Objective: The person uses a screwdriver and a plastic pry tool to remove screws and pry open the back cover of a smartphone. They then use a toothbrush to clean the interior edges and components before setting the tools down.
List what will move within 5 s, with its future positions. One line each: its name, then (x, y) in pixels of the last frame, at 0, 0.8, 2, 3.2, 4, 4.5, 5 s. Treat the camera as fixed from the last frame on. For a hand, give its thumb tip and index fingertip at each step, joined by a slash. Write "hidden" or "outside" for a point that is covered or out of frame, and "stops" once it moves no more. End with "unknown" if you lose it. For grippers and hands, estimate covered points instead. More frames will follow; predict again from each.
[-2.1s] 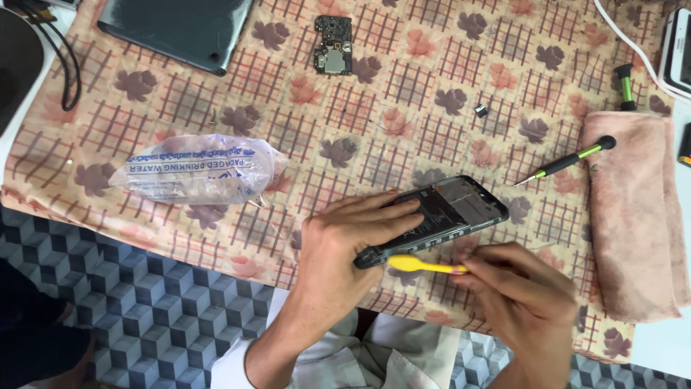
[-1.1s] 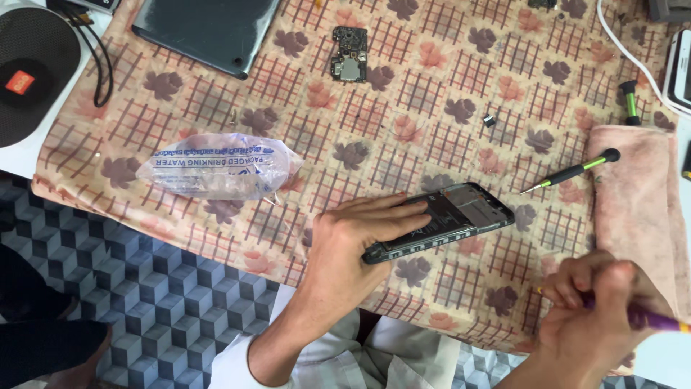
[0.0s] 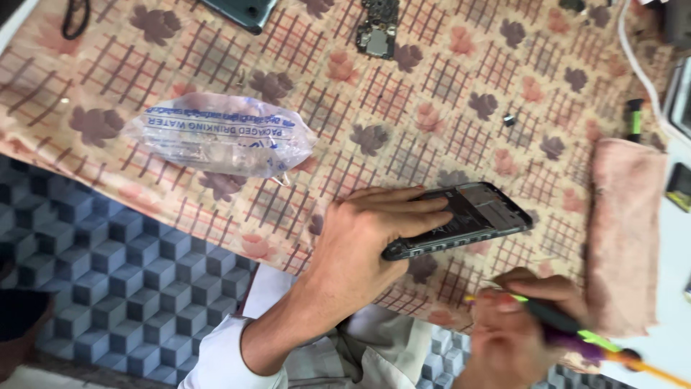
yellow and purple toothbrush: (578, 344) (472, 328) (485, 318) (453, 335) (475, 327) (484, 325) (493, 322)
green and black precision screwdriver: (561, 321) (476, 310) (489, 302) (472, 323) (487, 312) (494, 310) (511, 316)
left hand: (398, 249)/(444, 212) (413, 261)/(437, 221) (406, 258)/(435, 223) (402, 253)/(434, 219) (400, 252)/(434, 219) stops
right hand: (505, 297)/(519, 301) (428, 282)/(431, 280) (440, 277)/(442, 275) (425, 283)/(432, 276) (434, 275)/(433, 277) (451, 274)/(450, 281) (460, 273)/(455, 279)

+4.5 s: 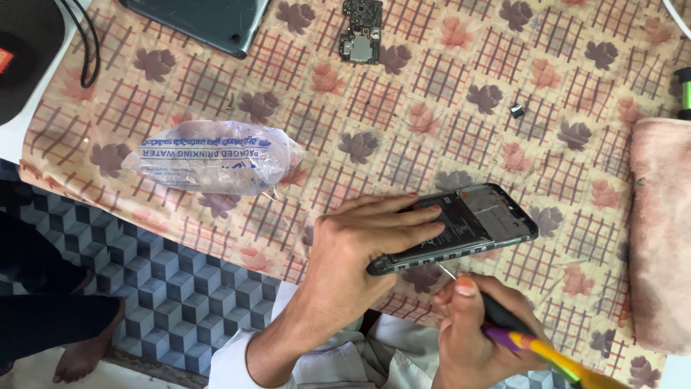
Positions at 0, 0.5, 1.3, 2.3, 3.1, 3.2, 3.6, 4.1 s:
yellow and purple toothbrush: (507, 337) (520, 334) (531, 334) (536, 333) (590, 259) (588, 245) (462, 301) (522, 288)
green and black precision screwdriver: (510, 322) (531, 329) (542, 330) (552, 333) (579, 254) (577, 220) (593, 194) (593, 194)
left hand: (403, 261)/(437, 226) (402, 259)/(437, 226) (391, 260)/(435, 224) (395, 253)/(428, 221) (390, 251)/(433, 216) (388, 251)/(433, 216) (404, 255)/(438, 211) (395, 247)/(439, 211)
right hand: (468, 281)/(469, 288) (480, 279)/(476, 285) (492, 277)/(487, 283) (500, 274)/(495, 279) (537, 238)/(532, 269) (564, 246)/(566, 257) (456, 297)/(464, 271) (505, 281)/(508, 257)

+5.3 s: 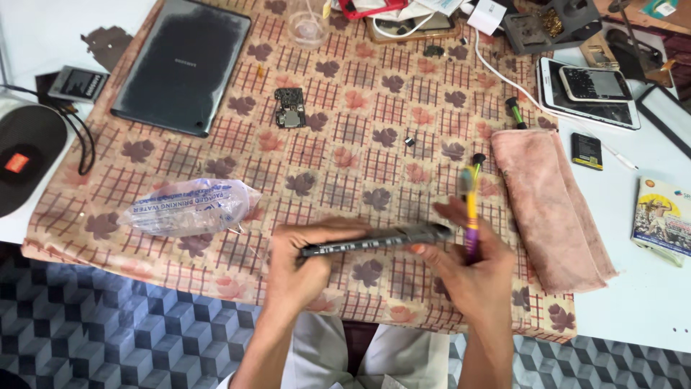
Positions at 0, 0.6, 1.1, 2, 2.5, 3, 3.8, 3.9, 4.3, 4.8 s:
opened black smartphone: (374, 239) (390, 230) (381, 236) (382, 246) (374, 256) stops
yellow and purple toothbrush: (472, 233) (404, 283) (514, 217) (488, 215) stops
green and black precision screwdriver: (472, 189) (472, 189) (472, 189) (527, 211) (498, 299) (497, 298) (499, 295) (501, 296) (484, 292) (490, 296)
left hand: (334, 252)/(364, 231) (373, 267)/(361, 199) (346, 262)/(359, 230) (373, 296)/(368, 250) (345, 294)/(358, 259) (345, 296)/(358, 261) (351, 296)/(358, 264) (350, 297)/(359, 265) (348, 300)/(357, 264) (343, 297)/(357, 263)
right hand: (427, 253)/(451, 211) (396, 252)/(389, 237) (503, 217)/(522, 205) (510, 219)/(509, 219) (474, 299)/(470, 292) (470, 293)/(469, 292) (475, 291)/(479, 289) (477, 292)/(483, 290) (459, 293)/(459, 287) (466, 289)/(462, 286)

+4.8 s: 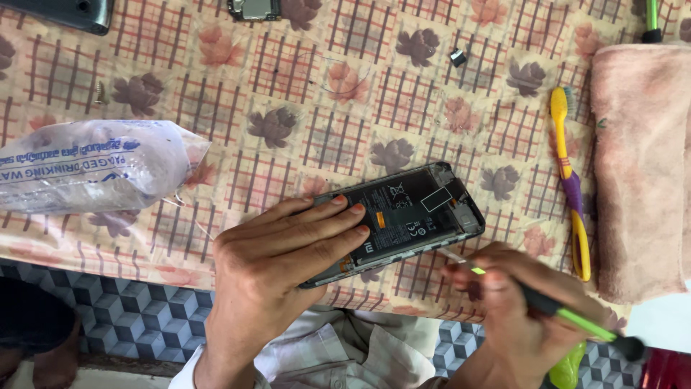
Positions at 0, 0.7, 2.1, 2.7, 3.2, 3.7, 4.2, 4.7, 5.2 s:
green and black precision screwdriver: (542, 301) (543, 300) (508, 303) (506, 304) (501, 305) (560, 298) (556, 304) (557, 304) (559, 312)
left hand: (338, 263)/(359, 227) (346, 260)/(362, 225) (351, 270)/(365, 228) (347, 271)/(367, 226) (348, 265)/(365, 225) (344, 268)/(361, 226) (339, 263)/(358, 227) stops
right hand: (501, 269)/(493, 257) (492, 275)/(482, 259) (459, 293)/(461, 261) (447, 295)/(457, 264) (447, 292)/(455, 268) (507, 268)/(504, 254) (520, 267)/(506, 260) stops

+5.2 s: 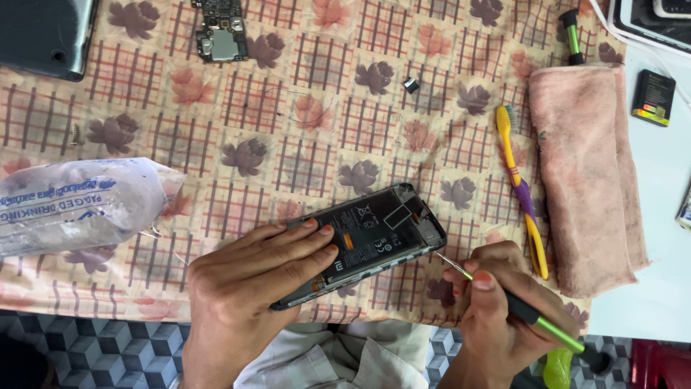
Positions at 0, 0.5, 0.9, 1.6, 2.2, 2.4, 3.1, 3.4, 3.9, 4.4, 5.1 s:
opened black smartphone: (352, 244) (352, 241) (347, 240) (341, 246) (335, 244) (339, 231) (330, 157) (337, 178) (298, 198) stops
green and black precision screwdriver: (520, 309) (518, 311) (505, 310) (518, 301) (540, 294) (465, 283) (422, 308) (429, 339) (409, 359) (406, 360) (418, 355)
left hand: (312, 281)/(329, 245) (312, 276)/(331, 242) (310, 274)/(328, 241) (308, 283)/(321, 245) (292, 288)/(318, 247) (276, 240)/(319, 221) (326, 157)/(308, 88) (357, 196)/(311, 102) (311, 218)/(251, 128) (304, 217)/(247, 126) (325, 215)/(251, 138)
right hand: (481, 273)/(474, 268) (480, 268)/(467, 262) (474, 265)/(457, 254) (492, 267)/(471, 267) (521, 270)/(505, 248) (427, 269)/(438, 246) (368, 277)/(390, 254) (398, 317)/(424, 295) (378, 334)/(390, 319) (370, 337)/(370, 312) (375, 339)/(385, 318)

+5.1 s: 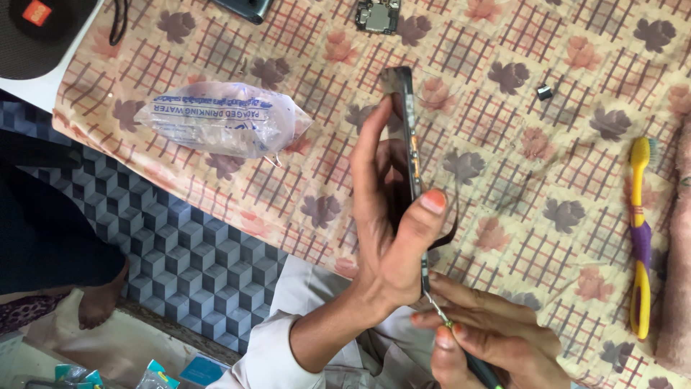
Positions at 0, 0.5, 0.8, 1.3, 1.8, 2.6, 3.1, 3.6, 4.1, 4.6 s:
opened black smartphone: (410, 178) (414, 179) (410, 181) (401, 175) (434, 164) (442, 158) (449, 160) (446, 172) (459, 186) (468, 197)
green and black precision screwdriver: (479, 367) (482, 361) (480, 366) (485, 367) (456, 352) (466, 338) (471, 336) (486, 355) (498, 376) (512, 387)
left hand: (439, 197)/(383, 114) (445, 201)/(389, 116) (440, 197)/(382, 113) (421, 189)/(375, 107) (415, 145)/(435, 149) (433, 141)/(441, 102) (443, 144)/(453, 105) (451, 166)/(438, 102) (482, 197)/(447, 104) (493, 205)/(452, 114)
right hand: (436, 337)/(454, 320) (446, 327)/(455, 312) (440, 334)/(458, 328) (437, 337)/(448, 321) (418, 321)/(441, 302) (428, 303)/(452, 299) (430, 305)/(453, 295) (461, 320)/(469, 304) (476, 337)/(476, 330) (478, 322)/(468, 282)

